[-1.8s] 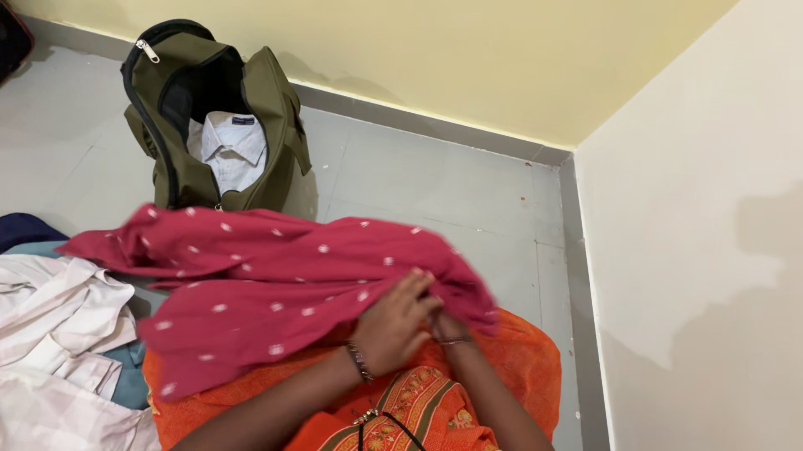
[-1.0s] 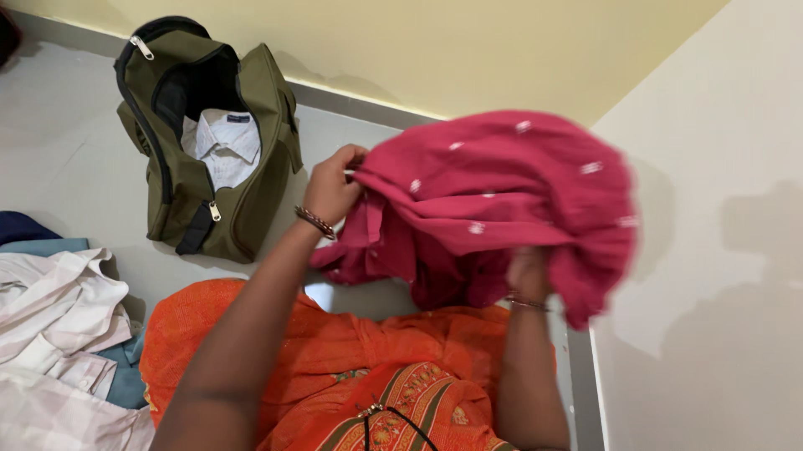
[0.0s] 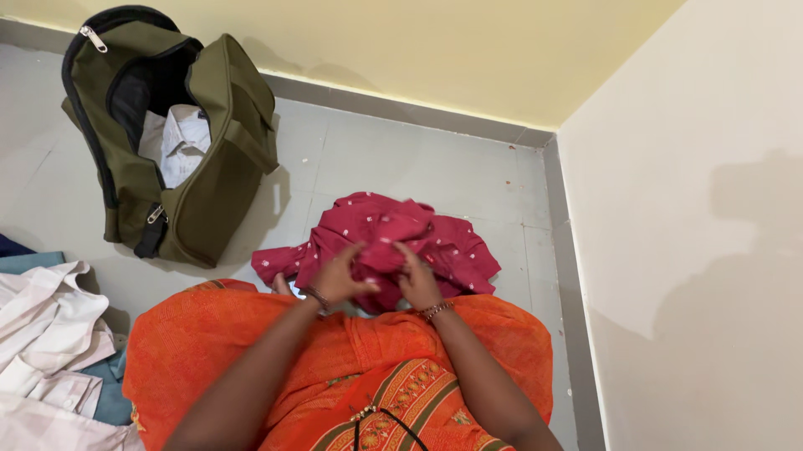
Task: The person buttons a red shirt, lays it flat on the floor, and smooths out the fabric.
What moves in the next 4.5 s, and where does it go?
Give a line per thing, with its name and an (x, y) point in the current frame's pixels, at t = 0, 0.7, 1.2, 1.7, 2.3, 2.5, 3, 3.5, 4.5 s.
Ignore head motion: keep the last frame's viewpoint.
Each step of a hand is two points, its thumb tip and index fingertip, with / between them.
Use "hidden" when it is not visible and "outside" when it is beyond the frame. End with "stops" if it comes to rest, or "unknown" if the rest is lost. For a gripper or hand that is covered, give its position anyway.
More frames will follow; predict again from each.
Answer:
red patterned shirt: (386, 244) (378, 244) (375, 244) (375, 247) (375, 251) (377, 252) (377, 254) (378, 254) (371, 250)
left hand: (370, 288)/(359, 249) (294, 240)/(283, 223) (327, 257)/(328, 247) (291, 215)/(296, 218) (321, 217)/(319, 211) (320, 220)/(323, 218) (325, 229)/(328, 222) (318, 220)/(314, 216) (321, 215)/(319, 213)
right hand: (403, 279)/(399, 246) (434, 252)/(438, 254) (442, 236)/(445, 241) (451, 245)/(453, 245) (456, 239)/(468, 219) (465, 232)/(468, 221) (457, 252)/(463, 232) (470, 226)/(475, 226) (423, 224)/(422, 214)

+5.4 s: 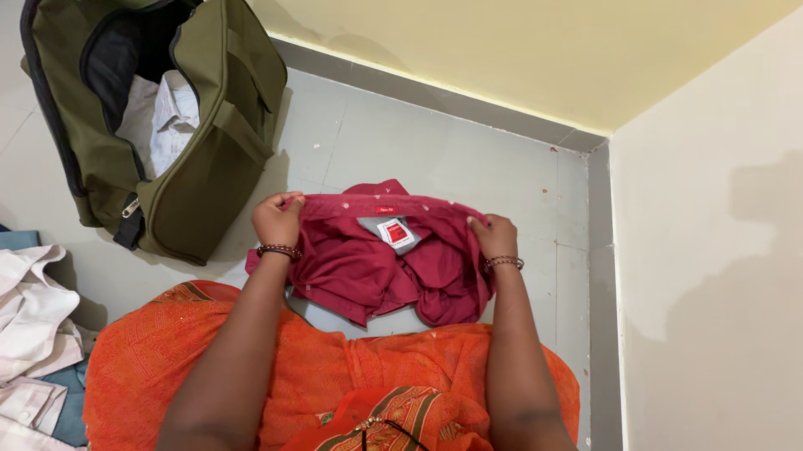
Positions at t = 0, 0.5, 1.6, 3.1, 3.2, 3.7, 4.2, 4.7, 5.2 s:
left hand: (300, 196)/(298, 192) (381, 260)/(380, 230) (376, 253)/(378, 240) (383, 258)/(374, 258) (385, 260)/(378, 260) (386, 256)/(381, 257) (387, 250)/(387, 253) (386, 238)/(385, 228) (390, 257)/(382, 252)
right hand: (471, 218)/(476, 230) (394, 289)/(403, 277) (386, 274)/(390, 274) (396, 259)/(391, 258) (394, 261)/(391, 261) (389, 264)/(393, 259) (392, 257)/(394, 257) (402, 251)/(407, 248) (404, 247)/(413, 245)

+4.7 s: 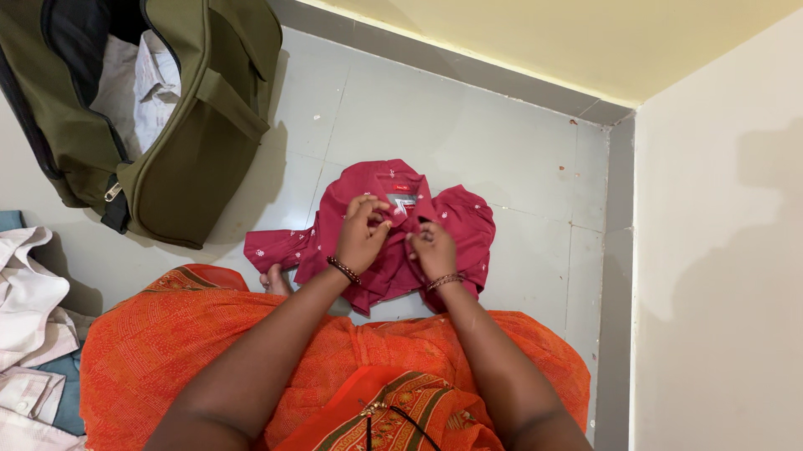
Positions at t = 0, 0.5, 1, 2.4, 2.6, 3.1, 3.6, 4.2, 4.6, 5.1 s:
left hand: (391, 223)/(390, 211) (395, 242)/(387, 236) (401, 243)/(398, 243) (392, 237)/(390, 234) (394, 236)/(391, 237) (394, 234)/(394, 239) (392, 228)/(394, 233) (400, 233)/(398, 234) (412, 251)/(403, 251) (407, 239)/(403, 244)
right hand: (408, 234)/(413, 231) (410, 232)/(419, 229) (414, 242)/(422, 251) (403, 239)/(405, 238) (402, 239)/(407, 238) (398, 240)/(405, 225) (397, 237)/(406, 225) (408, 234)/(412, 224) (448, 208)/(453, 193) (432, 262)/(444, 255)

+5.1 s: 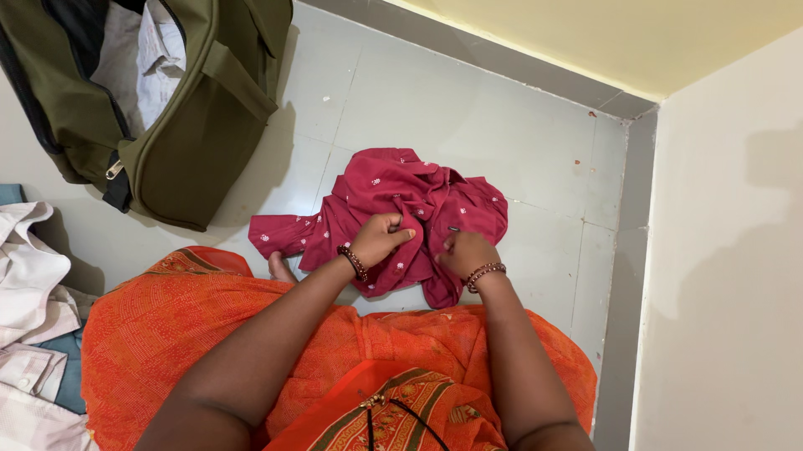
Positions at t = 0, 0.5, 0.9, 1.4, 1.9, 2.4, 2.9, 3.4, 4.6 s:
left hand: (413, 233)/(409, 238) (411, 233)/(405, 235) (411, 233)/(413, 231) (418, 250)/(417, 237) (415, 235)/(399, 243) (414, 238)/(399, 243) (410, 225)/(411, 224) (410, 226)/(397, 222) (404, 235)/(393, 237)
right hand: (438, 258)/(450, 251) (429, 250)/(439, 242) (432, 231)/(429, 234) (441, 217)/(448, 208) (427, 248)/(443, 245) (418, 260)/(432, 252) (430, 219)/(430, 223) (425, 222)/(436, 206) (408, 235)/(414, 214)

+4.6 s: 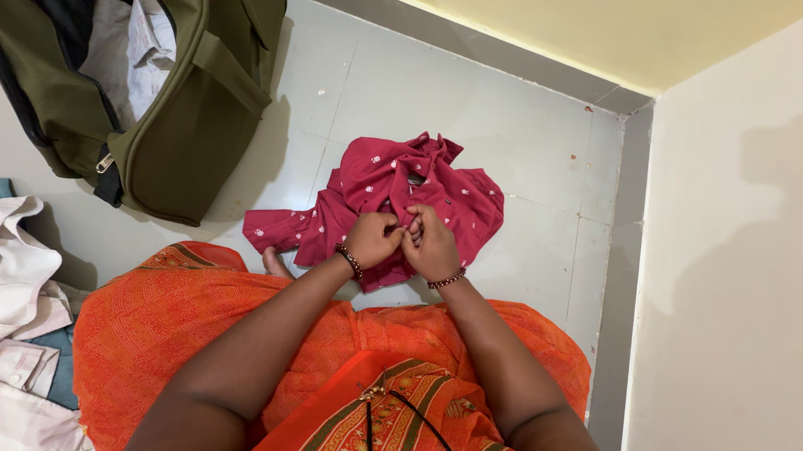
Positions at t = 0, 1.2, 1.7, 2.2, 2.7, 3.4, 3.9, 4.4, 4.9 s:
red patterned shirt: (400, 204) (399, 202) (403, 201) (417, 216) (419, 218) (419, 221) (416, 218) (409, 213) (407, 214)
left hand: (402, 231)/(391, 233) (407, 217)/(408, 221) (426, 245)/(421, 240) (414, 225)/(412, 227) (404, 211)/(409, 213) (409, 235)/(397, 214) (402, 239)/(384, 221) (389, 232)/(382, 216) (386, 223)/(385, 216)
right hand: (406, 231)/(412, 210) (400, 233)/(409, 215) (480, 212)/(488, 207) (467, 205)/(474, 190) (462, 234)/(469, 227) (436, 223)/(445, 180) (443, 222)/(441, 219) (416, 236)/(426, 235) (415, 250)/(421, 254)

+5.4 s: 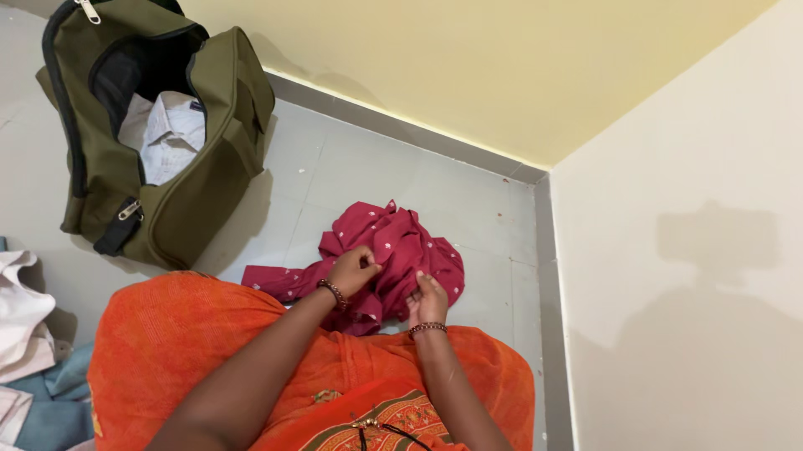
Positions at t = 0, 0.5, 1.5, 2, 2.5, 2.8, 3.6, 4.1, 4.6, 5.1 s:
left hand: (378, 268)/(370, 266) (373, 252)/(365, 246) (392, 271)/(387, 266) (392, 270)/(393, 262) (389, 268)/(390, 253) (390, 270)/(391, 252) (387, 269)/(388, 250) (389, 275)/(390, 254) (386, 271)/(388, 246) (385, 268)/(380, 246)
right hand: (418, 271)/(418, 276) (393, 276)/(392, 282) (396, 274)/(396, 277) (397, 273)/(399, 276) (396, 273)/(394, 271) (396, 273)/(396, 276) (398, 275)/(395, 274) (393, 278)/(397, 278) stops

